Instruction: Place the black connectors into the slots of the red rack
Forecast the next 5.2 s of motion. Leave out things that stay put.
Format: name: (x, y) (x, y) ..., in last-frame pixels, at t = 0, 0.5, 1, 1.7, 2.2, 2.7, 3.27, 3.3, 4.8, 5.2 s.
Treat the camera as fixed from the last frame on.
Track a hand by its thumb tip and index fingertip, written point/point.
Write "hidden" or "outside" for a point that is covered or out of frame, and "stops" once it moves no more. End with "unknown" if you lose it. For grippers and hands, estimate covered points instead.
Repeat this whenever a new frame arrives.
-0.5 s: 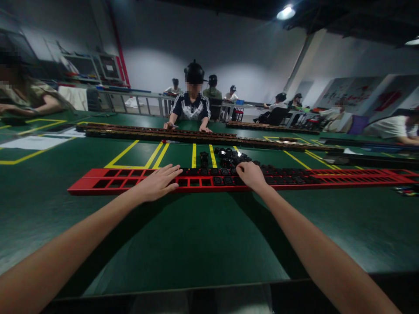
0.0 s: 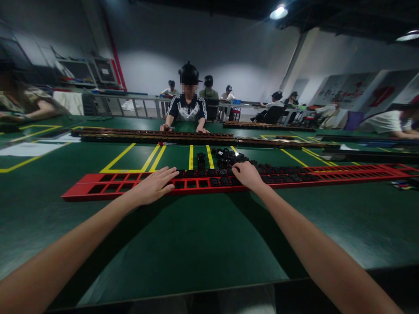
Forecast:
black square connector: hidden hidden hidden hidden hidden (205, 167) (186, 180) (187, 181) (191, 182) (193, 181)

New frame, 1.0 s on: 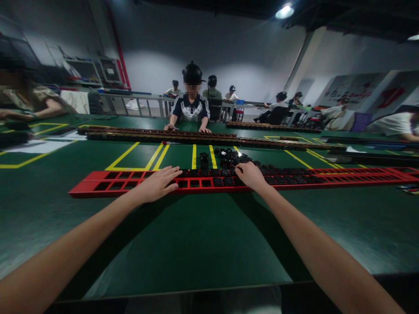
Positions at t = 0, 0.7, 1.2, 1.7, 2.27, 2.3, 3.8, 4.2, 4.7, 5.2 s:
black square connector: hidden hidden hidden (208, 167) (189, 179) (190, 180) (194, 182) stops

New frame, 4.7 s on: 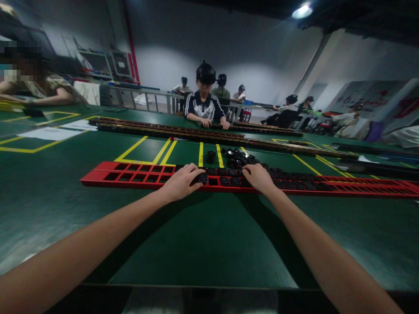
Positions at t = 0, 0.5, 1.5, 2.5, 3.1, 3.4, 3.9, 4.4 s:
black square connector: (210, 160) (210, 160) (210, 160) (210, 160) (210, 160) (213, 158) (192, 159) (189, 176)
left hand: (201, 183)/(205, 172) (200, 183)/(204, 173) (201, 180)/(205, 177) (201, 184)/(205, 180) (210, 169)/(204, 173) (215, 161)/(215, 153) (195, 164)/(195, 159) (193, 180)/(195, 168)

